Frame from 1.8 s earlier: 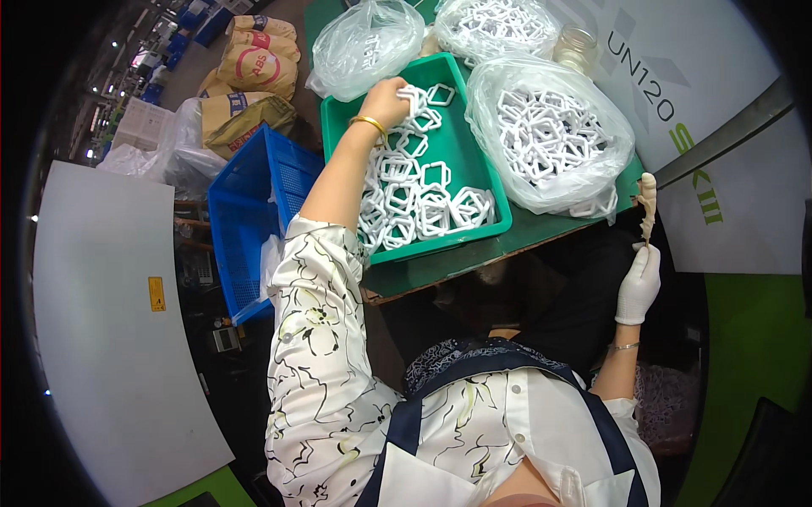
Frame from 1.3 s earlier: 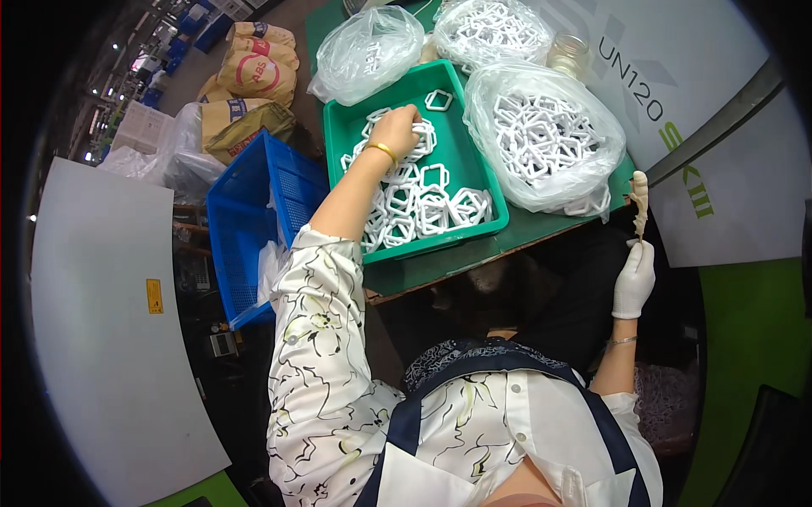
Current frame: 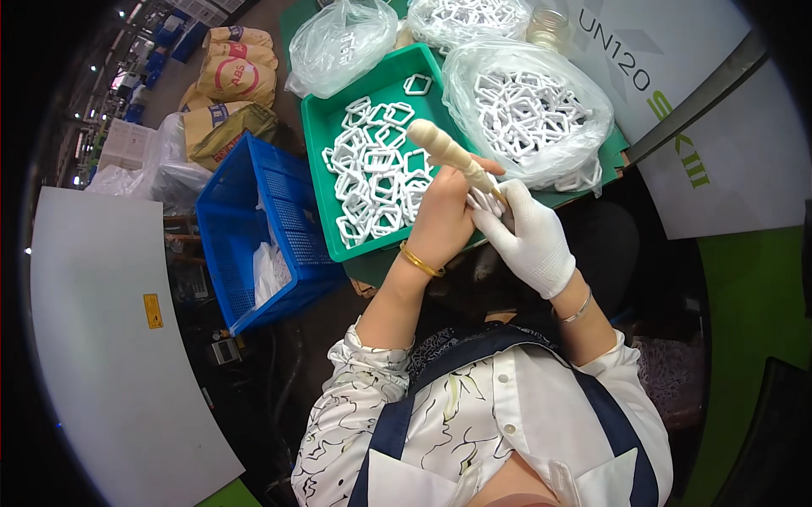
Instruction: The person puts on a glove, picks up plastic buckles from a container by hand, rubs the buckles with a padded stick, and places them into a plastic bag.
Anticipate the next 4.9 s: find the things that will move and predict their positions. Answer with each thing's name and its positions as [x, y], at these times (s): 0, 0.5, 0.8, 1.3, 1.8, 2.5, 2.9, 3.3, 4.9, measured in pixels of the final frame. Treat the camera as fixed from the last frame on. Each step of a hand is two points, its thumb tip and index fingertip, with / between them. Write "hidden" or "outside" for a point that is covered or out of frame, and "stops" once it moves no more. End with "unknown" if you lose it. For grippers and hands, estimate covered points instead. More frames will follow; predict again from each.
padded stick: [462, 161] [472, 154] [531, 114] [472, 148] [523, 143] [637, 174] [631, 179] [629, 178] [623, 175]
bunch of white plastic buckles: [485, 198] [455, 195] [465, 191] [463, 190] [455, 173] hidden hidden hidden hidden
left hand: [487, 197]/[494, 169] [452, 166]/[479, 145] [467, 168]/[479, 144] [463, 176]/[468, 145] [442, 165]/[453, 138] [500, 122]/[513, 93] [553, 133]/[560, 118] [509, 123]/[525, 105] unknown
right hand: [482, 212]/[499, 202] [490, 208]/[498, 190] [501, 187]/[516, 167] [488, 200]/[504, 184] [544, 193]/[537, 195] [638, 212]/[629, 213] [632, 217]/[627, 216] stops

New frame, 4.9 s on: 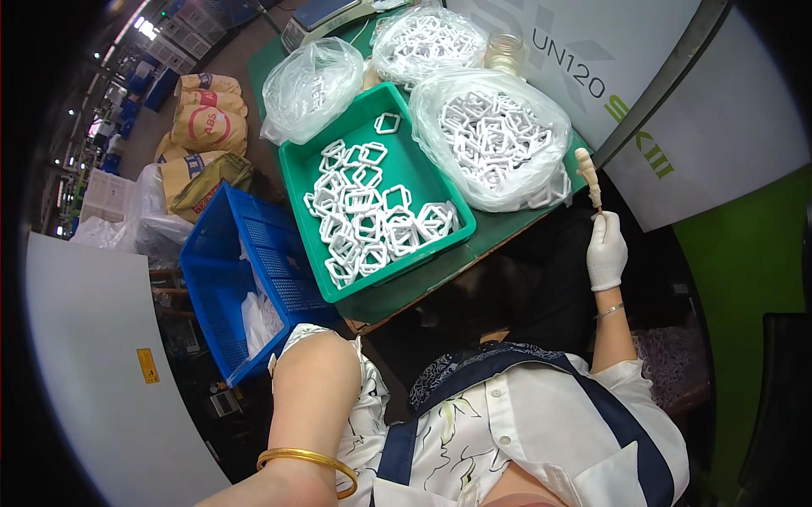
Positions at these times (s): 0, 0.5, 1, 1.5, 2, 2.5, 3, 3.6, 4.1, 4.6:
padded stick: [591, 181] [589, 182] [589, 183] [588, 182] [590, 181] [595, 183] [598, 186] [597, 184] [597, 181] [430, 193]
bunch of white plastic buckles: hidden hidden hidden hidden hidden hidden [370, 196] [376, 164] [377, 186] [408, 190]
right hand: [601, 216]/[599, 218] [599, 215]/[597, 217] [599, 216]/[597, 217] [599, 216]/[597, 218] [600, 216]/[599, 217] [603, 219]/[600, 218] [604, 220]/[603, 219] [604, 220]/[603, 217] [602, 218]/[599, 218] [471, 229]/[467, 224]

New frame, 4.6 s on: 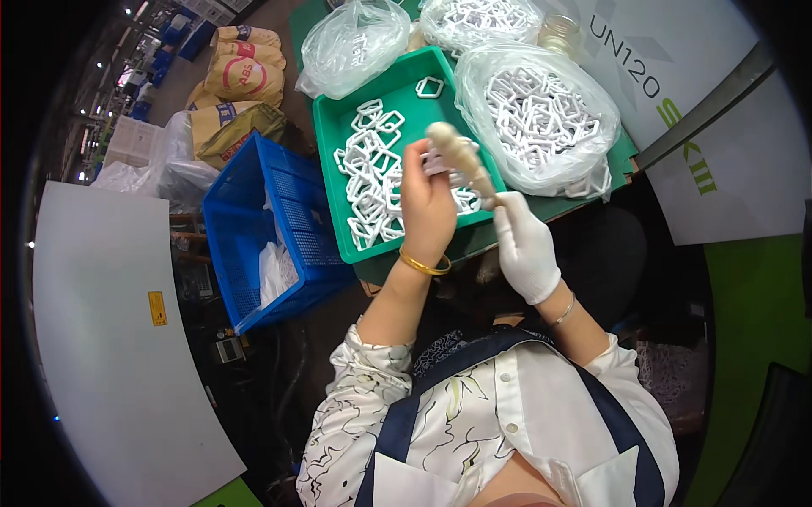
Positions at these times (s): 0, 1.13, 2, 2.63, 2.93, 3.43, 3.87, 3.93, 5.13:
padded stick: [467, 165] [480, 146] [538, 126] [596, 148] [644, 169] [639, 187] [636, 187] [635, 186] [502, 168]
bunch of white plastic buckles: [444, 158] [472, 196] [473, 189] [399, 90] hidden hidden hidden hidden hidden
bunch of white plastic buckles: hidden hidden hidden hidden hidden [436, 180] [439, 174] [430, 165] [467, 170]
left hand: [442, 162]/[443, 147] [478, 176]/[500, 157] [467, 181]/[474, 155] [397, 91]/[384, 59] [505, 121]/[519, 86] [427, 186]/[438, 164] [434, 182]/[434, 168] [424, 160]/[429, 150] [454, 174]/[465, 153]
right hand: [504, 209]/[501, 203] [497, 206]/[500, 197] [519, 191]/[529, 183] [602, 199]/[591, 202] [641, 213]/[630, 214] [639, 224]/[635, 224] [638, 223]/[635, 223] [638, 222]/[635, 222] [535, 214]/[527, 214]

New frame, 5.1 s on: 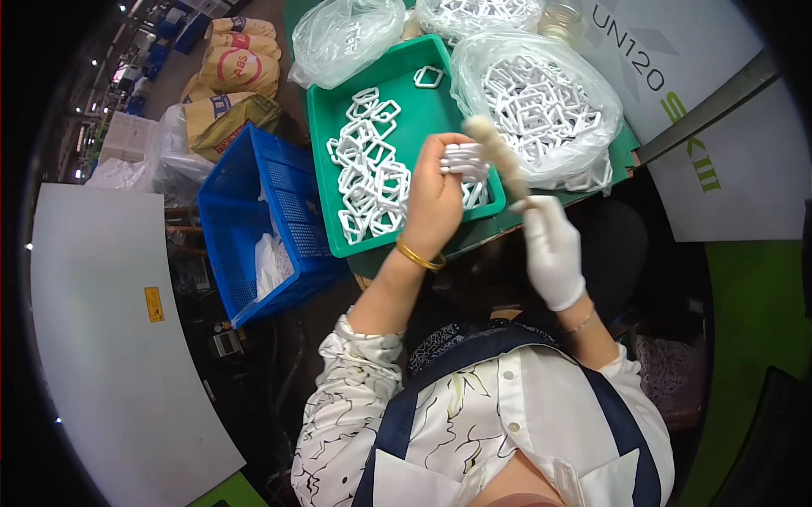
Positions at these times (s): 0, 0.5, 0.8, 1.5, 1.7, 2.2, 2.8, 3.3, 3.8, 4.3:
padded stick: [501, 158] [519, 126] [464, 164] [485, 129] [506, 121] [505, 123] [472, 151] [496, 165] [623, 148] [648, 181]
bunch of white plastic buckles: [464, 161] [501, 180] [474, 178] [473, 198] [478, 187] [480, 185] [481, 188] [441, 168] [428, 91] hidden
left hand: [451, 165]/[462, 143] [492, 183]/[498, 161] [481, 177]/[482, 154] [486, 177]/[500, 149] [485, 172]/[495, 149] [475, 171]/[489, 147] [481, 174]/[489, 147] [434, 162]/[449, 134] [430, 79]/[417, 42] [462, 102]/[472, 66]
right hand: [536, 207]/[526, 207] [503, 202]/[513, 184] [493, 215]/[505, 190] [506, 193]/[512, 184] [500, 199]/[515, 181] [504, 195]/[523, 183] [492, 208]/[512, 190] [528, 213]/[523, 216] [627, 198]/[613, 202] [648, 218]/[637, 221]

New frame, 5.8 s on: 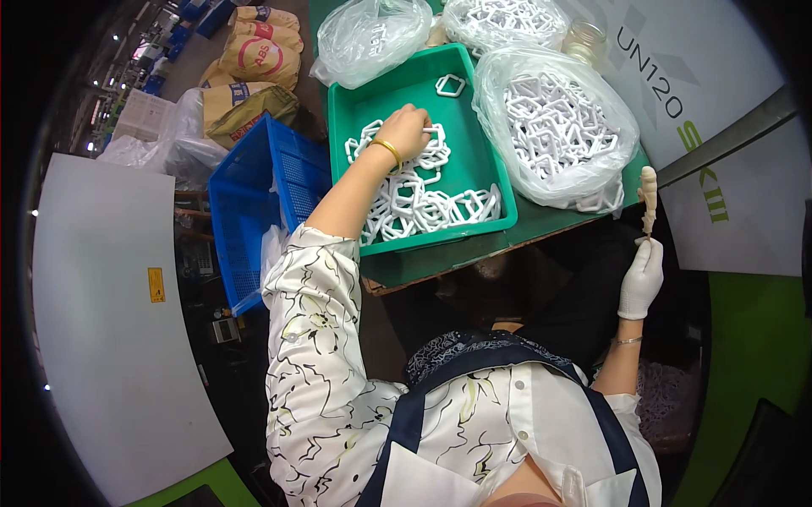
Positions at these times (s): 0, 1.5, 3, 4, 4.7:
padded stick: [650, 203] [590, 182] [506, 161] [508, 176] [641, 188]
bunch of white plastic buckles: [431, 141] [455, 160] [497, 212] [478, 199] [444, 73]
left hand: [427, 134]/[423, 124] [442, 163]/[458, 137] [504, 191]/[526, 169] [482, 185]/[495, 155] [449, 60]/[445, 20]
right hand: [647, 241]/[642, 240] [598, 230]/[590, 228] [516, 217]/[518, 207] [545, 222]/[543, 218] [636, 236]/[626, 238]

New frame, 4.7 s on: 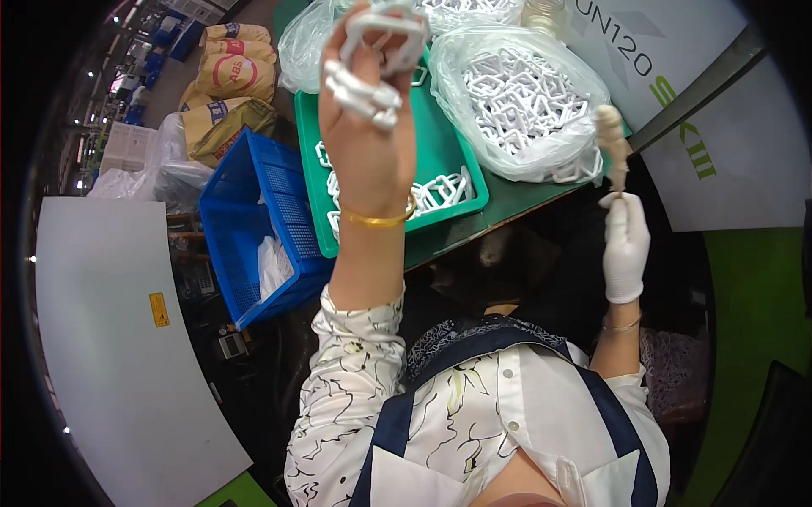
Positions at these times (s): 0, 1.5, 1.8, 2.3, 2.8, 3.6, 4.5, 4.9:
padded stick: [615, 151] [631, 172] [629, 171] [633, 171] [638, 168] [640, 168] [634, 168] [605, 154]
bunch of white plastic buckles: hidden hidden hidden hidden hidden [379, 129] [403, 152] [401, 125]
left hand: [374, 53]/[369, 15] [542, 132]/[549, 101] [522, 131]/[532, 109] [415, 93]/[420, 83] [356, 168]/[358, 152] [373, 135]/[372, 126] [397, 142]/[402, 129] [399, 136]/[394, 122]
right hand: [616, 201]/[606, 205] [632, 212]/[624, 213] [631, 212]/[624, 212] [632, 210]/[625, 211] [634, 206]/[627, 209] [636, 206]/[631, 207] [633, 207]/[627, 209] [607, 198]/[595, 199]

